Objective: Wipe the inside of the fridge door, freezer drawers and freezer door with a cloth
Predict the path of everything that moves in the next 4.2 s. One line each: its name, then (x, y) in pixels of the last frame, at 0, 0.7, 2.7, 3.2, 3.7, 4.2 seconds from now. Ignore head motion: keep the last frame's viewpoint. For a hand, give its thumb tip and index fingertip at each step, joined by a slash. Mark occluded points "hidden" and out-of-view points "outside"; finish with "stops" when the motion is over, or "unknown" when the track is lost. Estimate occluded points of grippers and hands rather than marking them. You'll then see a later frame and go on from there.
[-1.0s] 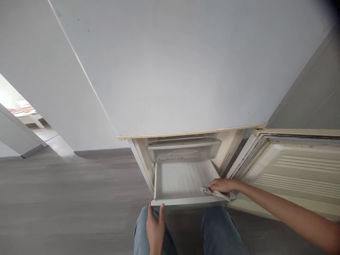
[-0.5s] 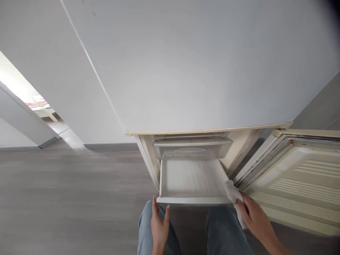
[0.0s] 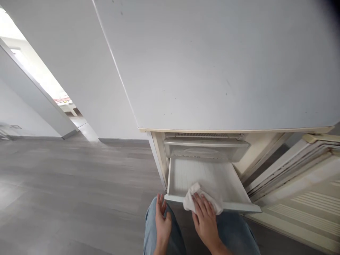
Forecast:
white cloth: (200, 198) (217, 201) hidden (229, 167) (207, 170) (196, 169)
clear-fronted freezer drawer: (207, 187) (205, 185) (200, 166) stops
left hand: (169, 211)/(159, 196) (168, 201)/(163, 196) (172, 162)/(175, 167) (161, 206)/(158, 199) (165, 210)/(158, 203) (165, 211)/(157, 203)
right hand: (196, 210)/(192, 197) (217, 213)/(209, 202) unknown

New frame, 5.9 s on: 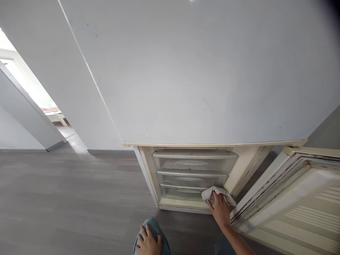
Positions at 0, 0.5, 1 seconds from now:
white cloth: (218, 195) (225, 211) (236, 234)
left hand: (154, 233)/(146, 225) (155, 230)/(149, 220) (181, 188)/(184, 189)

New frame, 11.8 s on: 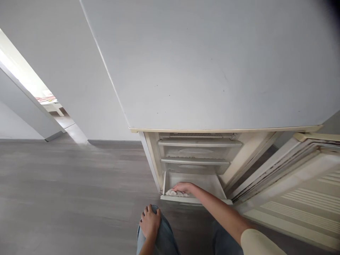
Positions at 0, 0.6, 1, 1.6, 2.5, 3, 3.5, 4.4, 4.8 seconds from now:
white cloth: hidden (177, 198) (206, 198) (224, 196) (202, 206) (203, 192) (192, 193) hidden hidden
clear-fronted freezer drawer: (195, 189) (195, 189) (195, 189) (195, 189) (193, 187) (194, 185) (194, 185) (192, 179) (192, 179)
left hand: (156, 210)/(151, 206) (159, 206)/(154, 202) (160, 205)/(155, 202) (163, 204)/(161, 201) (162, 204)/(164, 200) (163, 205)/(162, 194) (162, 205)/(162, 196) (160, 206)/(162, 201) (158, 211)/(160, 208)

